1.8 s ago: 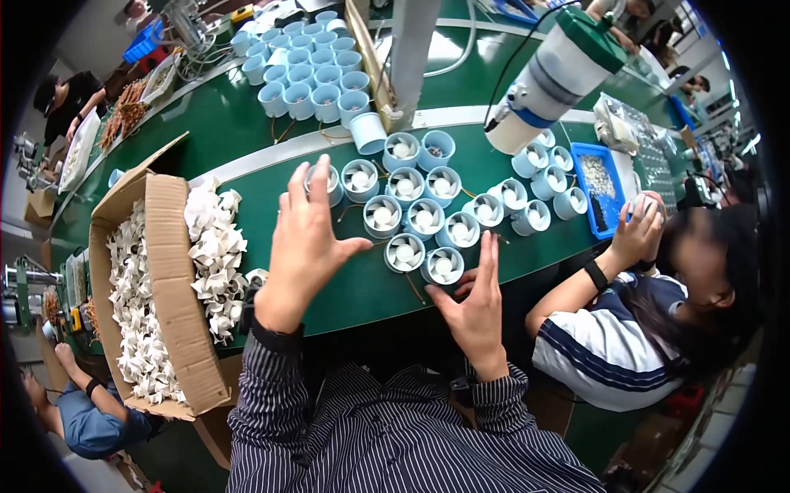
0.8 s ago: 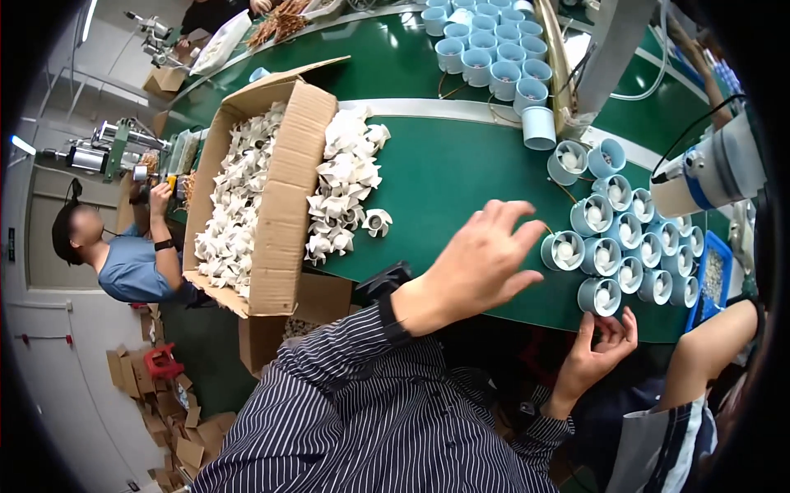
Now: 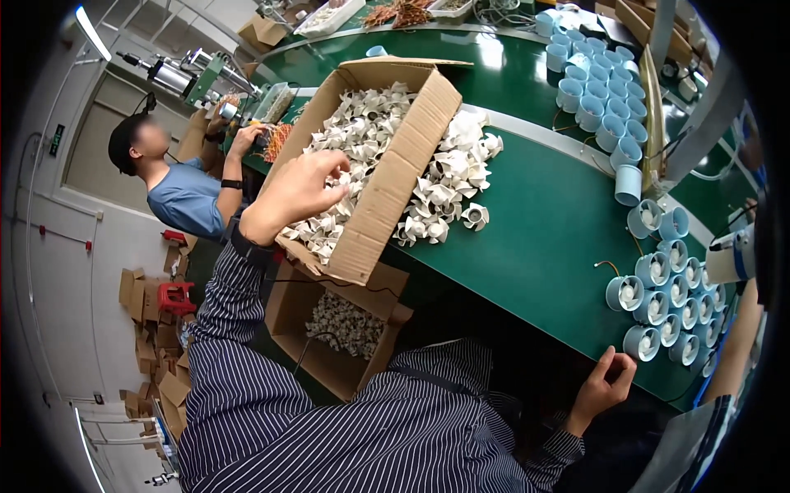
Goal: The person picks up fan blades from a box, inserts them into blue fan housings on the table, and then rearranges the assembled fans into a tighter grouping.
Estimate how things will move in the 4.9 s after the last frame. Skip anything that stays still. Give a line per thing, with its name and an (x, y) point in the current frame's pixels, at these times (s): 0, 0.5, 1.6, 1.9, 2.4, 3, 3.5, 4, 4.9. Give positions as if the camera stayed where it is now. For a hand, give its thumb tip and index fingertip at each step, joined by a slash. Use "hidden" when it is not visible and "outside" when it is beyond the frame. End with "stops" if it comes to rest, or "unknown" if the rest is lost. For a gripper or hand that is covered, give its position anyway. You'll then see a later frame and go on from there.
white fan blade: hidden (335, 172) (612, 332) (652, 279) (685, 226) (677, 228) hidden hidden hidden
blue housing with white blade: (644, 218) (644, 218) (644, 218) (644, 218) (644, 218) (644, 218) (643, 213) (665, 243) hidden
blue housing with white blade: (625, 293) (625, 293) (625, 293) (625, 293) (625, 293) (625, 293) (625, 293) (625, 293) (652, 296)
blue housing with white blade: (653, 269) (653, 269) (653, 269) (653, 269) (653, 269) (653, 269) (653, 269) (653, 269) (674, 273)
blue housing with white blade: (652, 307) (652, 307) (652, 307) (652, 307) (652, 307) (652, 307) (652, 307) (652, 307) (672, 309)
left hand: (343, 187)/(344, 172) (337, 185)/(339, 167) (575, 338)/(594, 341) (547, 344)/(567, 326) (550, 344)/(570, 329) (550, 342)/(566, 330) (550, 342)/(567, 329) (547, 342)/(563, 329) (619, 316)/(681, 272)
right hand: (614, 349)/(613, 359) (612, 353)/(611, 363) (612, 346)/(622, 344) (663, 289)/(663, 293) (686, 218)/(687, 225) (685, 220)/(689, 221) (643, 216)/(656, 200) (651, 237)/(662, 218) (634, 337)/(689, 338)

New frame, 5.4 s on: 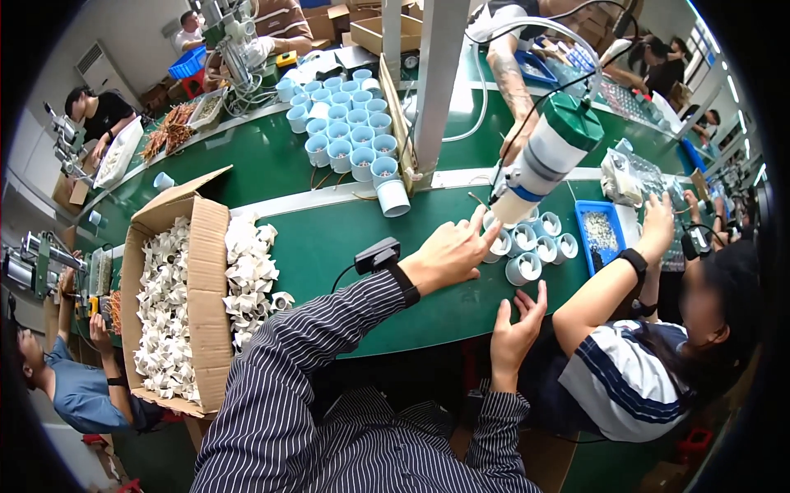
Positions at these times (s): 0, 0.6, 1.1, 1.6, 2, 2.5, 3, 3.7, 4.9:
blue fan housing: (393, 198) (390, 197) (365, 189) (377, 188) (362, 239) (342, 324) (333, 333) stops
blue fan housing: (384, 171) (384, 171) (377, 167) (371, 163) (348, 211) (322, 290) stops
left hand: (471, 272)/(494, 222) (389, 352)/(398, 310) (396, 365)/(403, 316) (395, 364)/(401, 317) (374, 356)/(359, 301) (363, 343)/(316, 281) (365, 357)/(311, 299) (346, 180)/(326, 166) (323, 131)/(318, 113)
right hand: (506, 303)/(543, 281) (403, 203)/(396, 188) (377, 166)/(373, 154) (391, 168)/(387, 164) (366, 217)/(364, 214) (325, 270)/(326, 253) (330, 117)/(329, 111) (375, 72)/(377, 71) (368, 83)/(369, 77)

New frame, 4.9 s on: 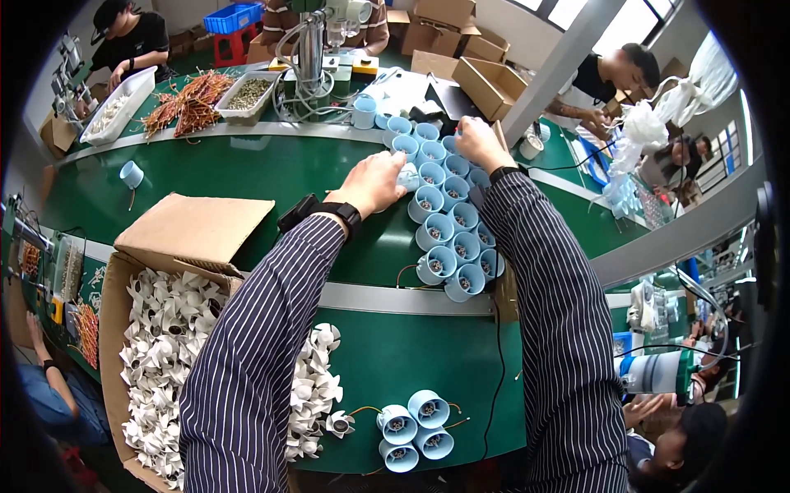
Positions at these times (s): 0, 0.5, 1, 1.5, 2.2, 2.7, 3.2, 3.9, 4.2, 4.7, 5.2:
blue fan housing: (396, 424) (396, 424) (396, 424) (396, 424) (396, 424) (396, 424) (391, 433) (387, 450) (385, 458) stops
blue fan housing: (428, 408) (428, 408) (428, 408) (428, 408) (428, 408) (428, 408) (426, 435) (424, 445) stops
blue fan housing: (434, 441) (434, 441) (434, 441) (434, 441) (434, 441) (434, 441) (438, 468) (439, 481) (446, 487) stops
blue fan housing: (437, 264) (437, 264) (437, 264) (434, 269) (413, 338) (403, 395) (396, 406) (387, 418) stops
blue fan housing: (465, 282) (465, 282) (465, 282) (463, 293) (448, 361) (465, 388) (468, 425) (473, 441) (477, 452) (482, 464) (482, 464)
blue fan housing: (490, 264) (490, 264) (490, 264) (485, 277) (487, 345) (495, 366) (498, 388) (502, 402) (505, 412) hidden hidden
blue fan housing: (464, 248) (464, 248) (464, 248) (460, 262) (463, 327) (462, 347) (468, 382) (472, 402) (475, 414) (477, 423) (477, 423)
blue fan housing: (434, 230) (434, 230) (434, 230) (430, 246) (436, 309) (437, 364) (437, 390) (441, 394) (445, 401) (447, 411) (447, 411)
blue fan housing: hidden (384, 206) (401, 216) (399, 229) (399, 291) (393, 325) (387, 334) (378, 354) (381, 360) (384, 373) hidden
blue fan housing: (426, 202) (426, 202) (426, 202) (436, 216) (436, 275) (428, 337) (422, 371) (414, 390) (415, 399) (420, 416) (420, 416)
blue fan housing: (462, 218) (462, 218) (462, 218) (462, 232) (465, 292) (463, 316) (466, 355) (471, 376) (476, 390) (478, 396) (480, 402)
blue fan housing: hidden hidden (484, 243) (484, 256) (488, 309) (486, 318) (490, 342) (496, 361) (501, 376) hidden hidden
blue fan housing: hidden hidden (403, 186) (402, 196) (401, 257) (354, 313) (352, 339) (347, 356) (351, 365) (355, 381) (355, 381)
blue fan housing: hidden hidden (431, 184) (431, 193) (433, 240) (432, 287) (435, 316) (436, 337) (441, 354) hidden hidden
blue fan housing: hidden hidden (410, 161) (408, 171) (405, 226) (399, 277) (403, 307) (403, 330) (408, 340) (412, 363) (368, 375)
blue fan housing: hidden hidden (387, 152) (385, 162) (382, 211) (358, 281) (349, 308) (346, 320) (354, 329) stops
blue fan housing: hidden hidden (396, 127) (412, 145) (413, 194) (381, 259) (381, 299) (378, 326) (384, 335) (389, 350) (389, 350)
blue fan housing: hidden hidden (417, 137) (430, 139) (438, 185) (435, 228) (441, 260) (440, 286) (442, 307) (414, 319) (414, 319)
left hand: (403, 191)/(400, 163) (412, 176)/(397, 161) (397, 131)/(385, 113) (413, 135)/(415, 129) (420, 200)/(437, 179) (421, 240)/(435, 218) (437, 267)/(446, 245) (433, 280)/(443, 266) (443, 292)/(451, 277) (410, 283)/(402, 263) (360, 298)/(352, 281)
right hand: (458, 139)/(459, 131) (441, 131)/(458, 127) (427, 144)/(441, 143) (434, 139)/(437, 136) (448, 184)/(444, 175) (445, 227)/(440, 216) (444, 259)/(448, 252) (441, 283)/(449, 275) (451, 301)/(463, 291) (422, 366)/(399, 353) (424, 371)/(408, 338)

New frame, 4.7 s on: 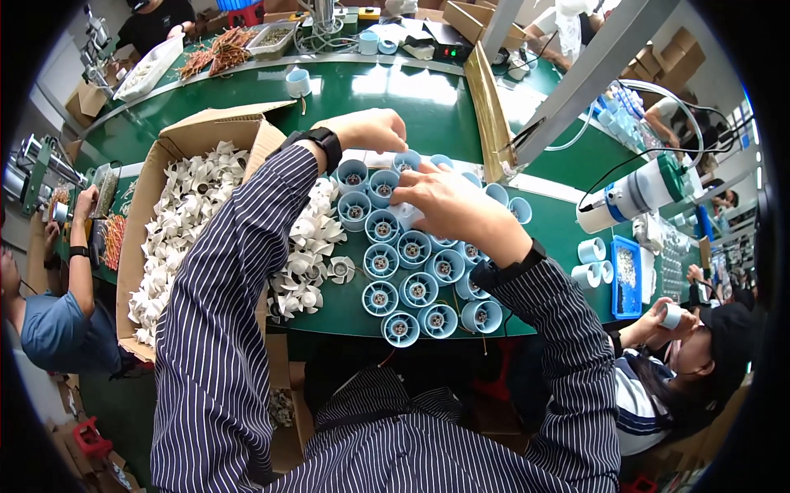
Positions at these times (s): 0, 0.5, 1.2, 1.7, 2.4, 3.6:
blue fan housing: (409, 214) (368, 228) (365, 227) (382, 226) stops
left hand: (405, 150)/(400, 143) (363, 163)/(357, 156) (356, 212)/(361, 211) (365, 277)/(363, 263) (395, 378)/(409, 358) (437, 386)/(445, 367)
right hand: (418, 221)/(396, 204) (420, 223)/(404, 191) (506, 270)/(506, 250) (508, 335)/(516, 327) (440, 343)/(449, 335) (474, 319)/(525, 281)

